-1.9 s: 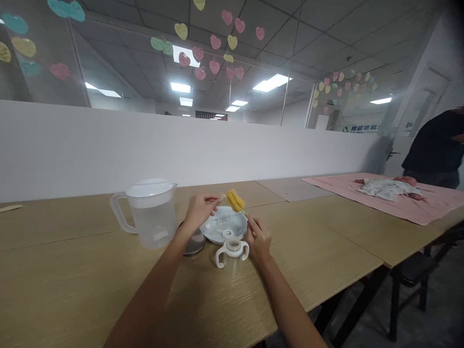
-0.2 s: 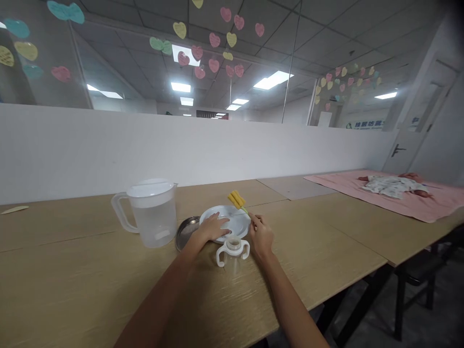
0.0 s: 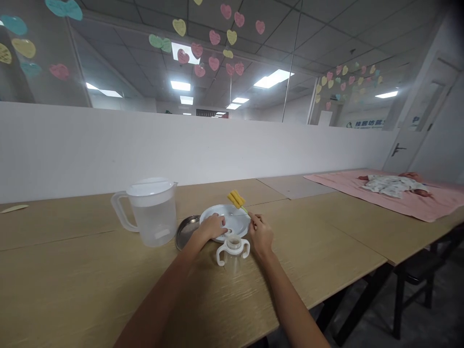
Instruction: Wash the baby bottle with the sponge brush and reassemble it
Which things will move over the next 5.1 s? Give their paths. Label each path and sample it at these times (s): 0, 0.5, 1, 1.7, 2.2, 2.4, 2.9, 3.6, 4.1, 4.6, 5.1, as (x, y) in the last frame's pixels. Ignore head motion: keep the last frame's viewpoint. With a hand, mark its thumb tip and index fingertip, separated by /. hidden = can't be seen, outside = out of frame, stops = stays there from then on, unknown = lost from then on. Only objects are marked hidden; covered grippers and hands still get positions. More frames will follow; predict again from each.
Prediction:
yellow sponge brush with green handle: (242, 207) (241, 207) (242, 208) (241, 218) (243, 216) (247, 210) stops
clear bottle cap: hidden hidden (222, 212) (228, 210) (232, 210) (206, 184) hidden hidden (191, 222) hidden hidden
clear silicone nipple: hidden hidden hidden hidden hidden (217, 229) (217, 229) hidden hidden (218, 205) (221, 202)
left hand: (226, 231)/(225, 226) (230, 232)/(230, 219) (227, 219)/(224, 212) (230, 203)/(234, 208) (229, 214)/(236, 200) (204, 191)/(202, 175) (189, 223)/(194, 218) (215, 228)/(214, 233) (217, 233)/(213, 241) (213, 207)/(216, 200) (218, 204)/(220, 202)
right hand: (254, 223)/(248, 214) (253, 223)/(247, 215) (254, 223)/(249, 216) (249, 226)/(247, 226) stops

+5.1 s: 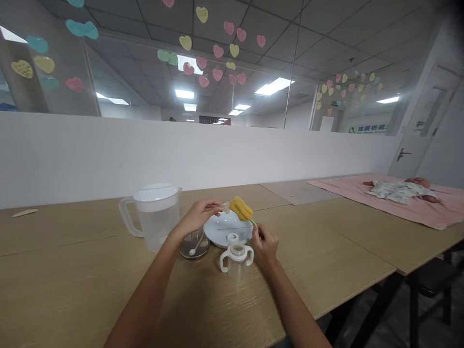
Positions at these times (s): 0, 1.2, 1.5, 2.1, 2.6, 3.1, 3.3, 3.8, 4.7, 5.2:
clear silicone nipple: (225, 207) (222, 211) (224, 212) (226, 215) (222, 218) (221, 219) (220, 219) (218, 216) hidden hidden
left hand: (223, 209)/(224, 207) (223, 212)/(225, 210) (223, 212)/(229, 208) (224, 213)/(231, 213) (220, 213)/(227, 219) (219, 214)/(226, 222) (219, 214)/(225, 223) (213, 212)/(220, 218) (193, 231)/(195, 232) (231, 232)/(230, 239)

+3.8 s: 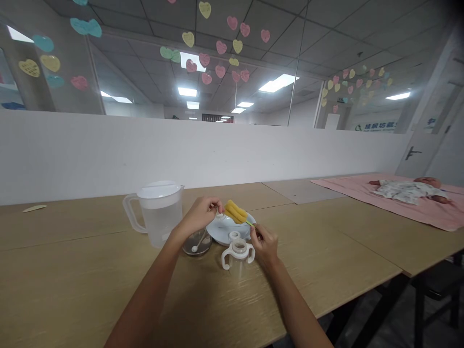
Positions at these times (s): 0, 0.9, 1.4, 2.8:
yellow sponge brush with green handle: (244, 218) (255, 210) (254, 209) (247, 220)
white bottle screw ring: (234, 235) (234, 235) (234, 235) (235, 209)
left hand: (214, 210)/(221, 216) (195, 229)/(197, 230) (232, 230)/(232, 237) (235, 214)/(229, 207)
right hand: (253, 229)/(251, 230) (262, 225)/(261, 222) (261, 225)/(260, 222) (256, 230)/(252, 227)

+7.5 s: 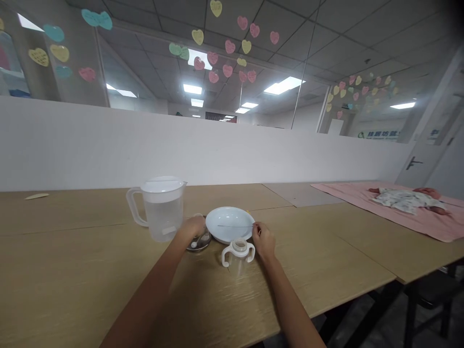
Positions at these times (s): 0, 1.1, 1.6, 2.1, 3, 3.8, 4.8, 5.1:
bottle straw with disc and white weight: (199, 238) (218, 208) (226, 216) (225, 217) (227, 220) (227, 222) (232, 221) (231, 222)
thin wire straw brush: (236, 226) (237, 226) (245, 227) (254, 224) (250, 222) (249, 224) (245, 222) (245, 222)
left hand: (201, 234)/(203, 234) (219, 210)/(220, 213) (228, 214)/(231, 216) (222, 216)/(225, 219) (226, 223)/(229, 219) (226, 222)/(229, 223) (231, 224)/(234, 224) (230, 223)/(233, 223)
right hand: (257, 227)/(253, 226) (255, 226)/(253, 226) (256, 223)/(257, 223) (274, 223)/(275, 227) (276, 220)/(274, 219) (274, 219)/(275, 219) (261, 219)/(259, 220) unknown

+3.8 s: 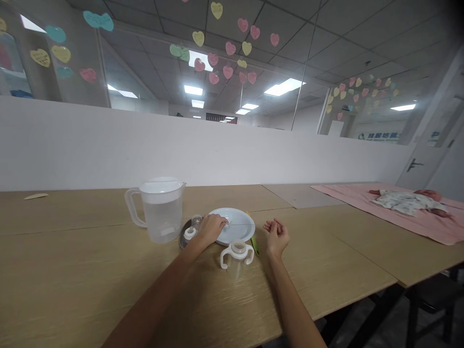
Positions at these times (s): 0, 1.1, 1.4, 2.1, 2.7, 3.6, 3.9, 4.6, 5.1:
bottle straw with disc and white weight: (226, 223) (231, 223) (231, 223) (231, 223) (232, 224) (239, 222) (236, 221) (236, 219) (244, 220)
left hand: (226, 223)/(228, 224) (230, 225)/(233, 226) (229, 224)/(232, 224) (229, 224)/(232, 223) (230, 225)/(235, 224) (236, 219)/(241, 223) (231, 218)/(237, 223) (232, 222)/(236, 224) (243, 226)/(250, 228)
right hand: (274, 221)/(275, 220) (260, 220)/(258, 221) unknown

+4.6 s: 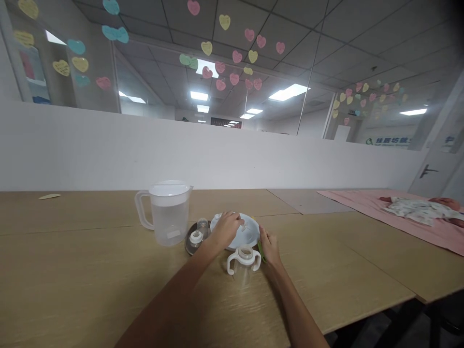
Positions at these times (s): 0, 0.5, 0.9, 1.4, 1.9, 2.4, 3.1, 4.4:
bottle straw with disc and white weight: (242, 223) (250, 224) (249, 220) (244, 219) (239, 212) (234, 232) (229, 222) (247, 218)
left hand: (238, 226)/(243, 228) (250, 231)/(256, 233) (243, 225)/(251, 225) (238, 218)/(244, 219) (238, 211)/(243, 208) (230, 232)/(236, 234) (234, 220)/(235, 219) (253, 219)/(252, 215)

